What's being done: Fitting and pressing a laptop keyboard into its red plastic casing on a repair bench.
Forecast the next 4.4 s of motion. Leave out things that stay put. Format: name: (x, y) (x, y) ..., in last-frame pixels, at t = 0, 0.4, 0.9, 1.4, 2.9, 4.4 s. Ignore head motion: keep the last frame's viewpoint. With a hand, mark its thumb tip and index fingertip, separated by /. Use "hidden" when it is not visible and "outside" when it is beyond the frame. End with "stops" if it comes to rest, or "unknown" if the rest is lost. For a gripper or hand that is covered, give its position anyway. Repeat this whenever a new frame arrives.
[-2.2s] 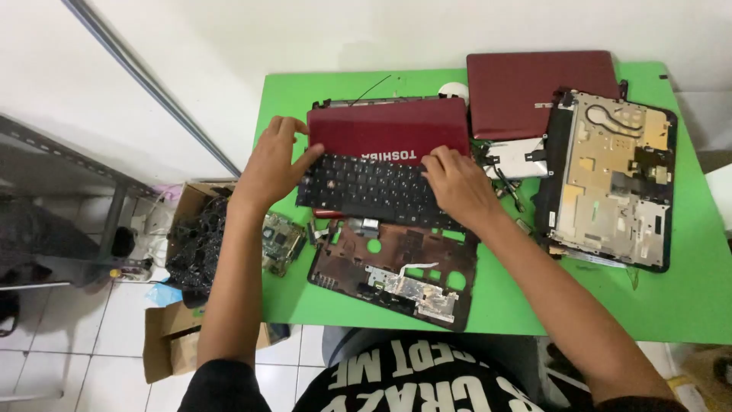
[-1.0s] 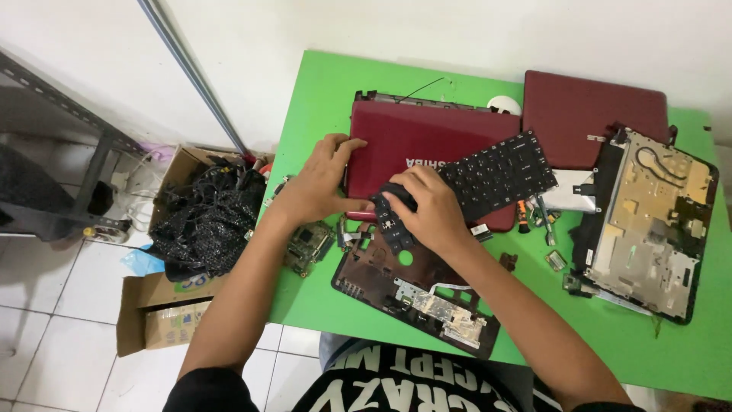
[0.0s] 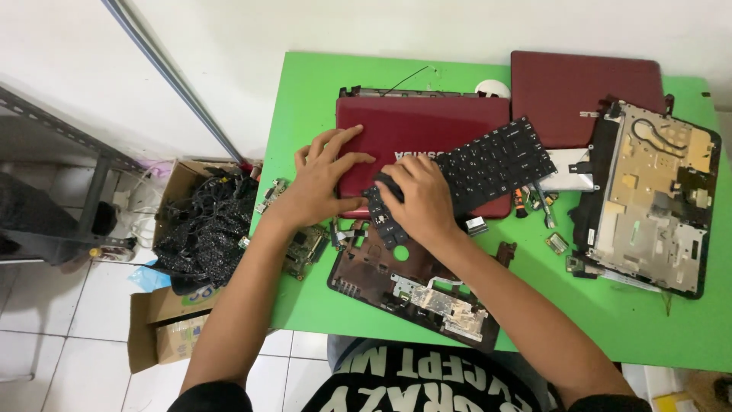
small black handheld brush: (389, 187) (386, 194) (395, 190) (389, 190) (403, 189) (414, 176)
left hand: (362, 205)/(371, 163) (363, 206)/(370, 159) (364, 205)/(370, 157) (364, 206)/(370, 158) (364, 204)/(372, 192) (381, 208)/(385, 185)
right hand: (380, 183)/(383, 173) (376, 190)/(377, 180) (384, 187)/(390, 178) (377, 187)/(387, 179) (394, 187)/(402, 177) (404, 172)/(413, 165)

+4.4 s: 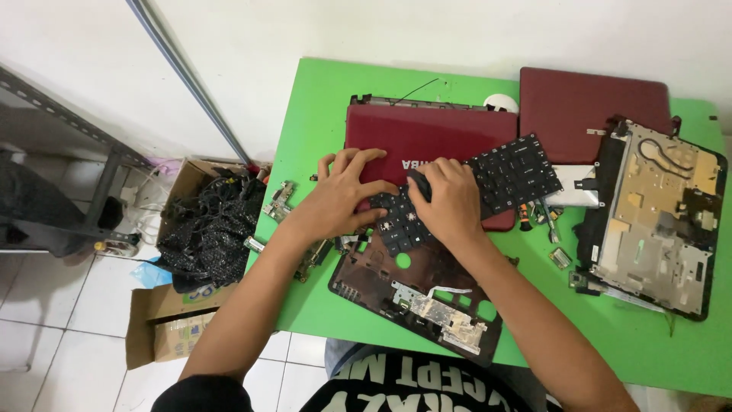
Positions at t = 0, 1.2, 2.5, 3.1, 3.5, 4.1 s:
small black handheld brush: (420, 184) (429, 180) (450, 185) (458, 179) stops
left hand: (386, 214)/(391, 192) (385, 214)/(383, 196) (413, 212)/(419, 176) (414, 212)/(430, 179) (413, 212)/(423, 186) (428, 199)/(436, 177)
right hand: (410, 180)/(419, 173) (420, 175)/(429, 169) (439, 179)/(446, 172) (445, 173)/(451, 170) stops

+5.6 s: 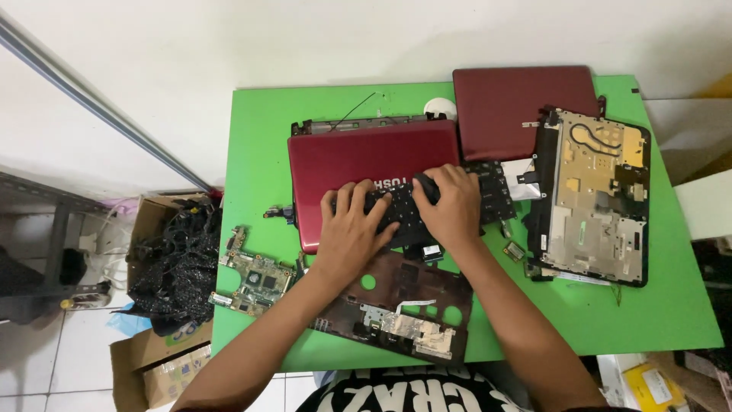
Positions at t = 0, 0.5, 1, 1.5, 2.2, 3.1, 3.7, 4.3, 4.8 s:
black laptop keyboard: (428, 204) (423, 205) (423, 207) (423, 207) (424, 204) (401, 207) (403, 207) (403, 207) (388, 203)
small black handheld brush: (427, 188) (424, 188) (437, 189) (429, 183) (439, 181) (444, 184) (453, 188) (445, 183) (472, 174)
left hand: (394, 224)/(386, 198) (393, 224)/(401, 203) (390, 225)/(405, 202) (389, 225)/(404, 201) (390, 223)/(405, 201) (373, 225)/(408, 200) (372, 225)/(408, 198) (373, 226)/(409, 198) (364, 215)/(393, 193)
right hand: (416, 180)/(423, 178) (412, 182)/(421, 178) (424, 185)/(434, 180) (419, 176)/(427, 174) (428, 176)/(437, 173) (432, 179)/(441, 176) (443, 183)/(455, 181) (434, 179)/(442, 174) (455, 170)/(464, 166)

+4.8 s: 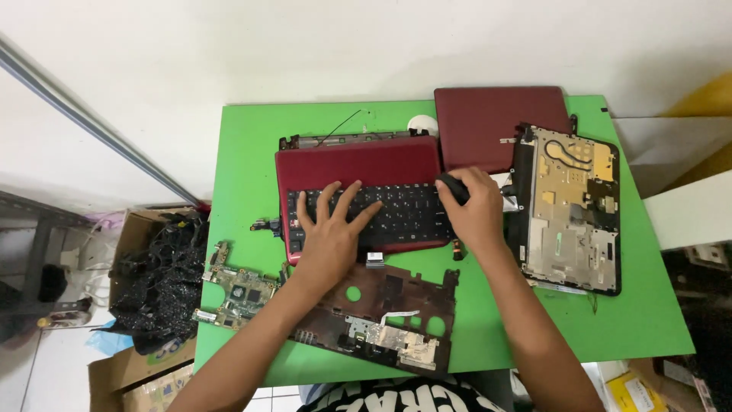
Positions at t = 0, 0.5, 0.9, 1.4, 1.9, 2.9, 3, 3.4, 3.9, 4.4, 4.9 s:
small black handheld brush: (453, 188) (422, 188) (419, 193) (429, 191) (426, 198) (433, 185) (433, 190) (423, 193) (439, 193) (434, 194) (447, 189)
left hand: (350, 228)/(377, 206) (385, 241)/(401, 217) stops
right hand: (437, 184)/(445, 180) (409, 183)/(415, 179) (409, 188)/(415, 184) (418, 188)/(424, 184) (417, 192)/(424, 190) (424, 177)/(431, 179) (424, 182)/(431, 182) (414, 185)/(421, 183) (428, 187)/(437, 185) (425, 186)/(433, 185) (439, 182)/(444, 184)

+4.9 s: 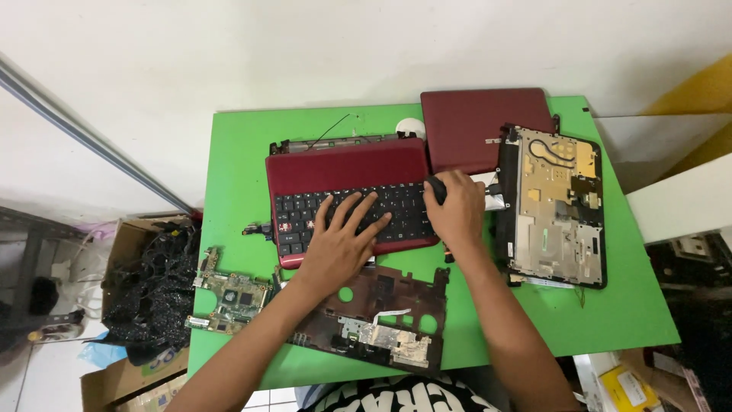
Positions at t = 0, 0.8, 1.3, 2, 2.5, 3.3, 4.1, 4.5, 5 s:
black laptop keyboard: (361, 219) (359, 217) (359, 217) (341, 213) (339, 227) stops
small black handheld brush: (436, 189) (441, 186) (445, 189) (450, 201) (434, 184) (427, 198) (432, 209) (423, 205) (426, 221)
left hand: (374, 238)/(390, 217) (374, 237)/(390, 216) (373, 237)/(391, 215) (353, 231)/(362, 212) (382, 251)/(394, 220) stops
right hand: (427, 183)/(433, 184) (429, 181)/(437, 178) (435, 186)/(439, 184) (435, 202)/(438, 195) (419, 179)/(423, 172) (420, 201)/(416, 192) (424, 211)/(417, 202) (413, 202)/(411, 194) (417, 220)/(414, 214)

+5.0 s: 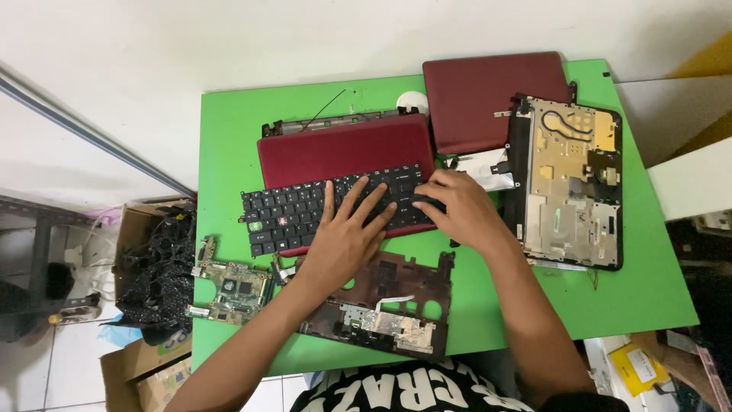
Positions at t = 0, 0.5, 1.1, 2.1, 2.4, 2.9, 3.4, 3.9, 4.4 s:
small black handheld brush: (429, 203) (434, 188) (432, 193) (434, 211) (434, 211) (427, 223) (431, 222) (426, 221) (419, 221)
right hand: (420, 203)/(416, 196) (425, 186)/(421, 179) (422, 194)/(420, 185) (426, 216)/(423, 210) (428, 215)/(426, 211) (420, 229)/(421, 222) (422, 228)/(422, 222) (418, 225)/(413, 218) (408, 225)/(403, 216)

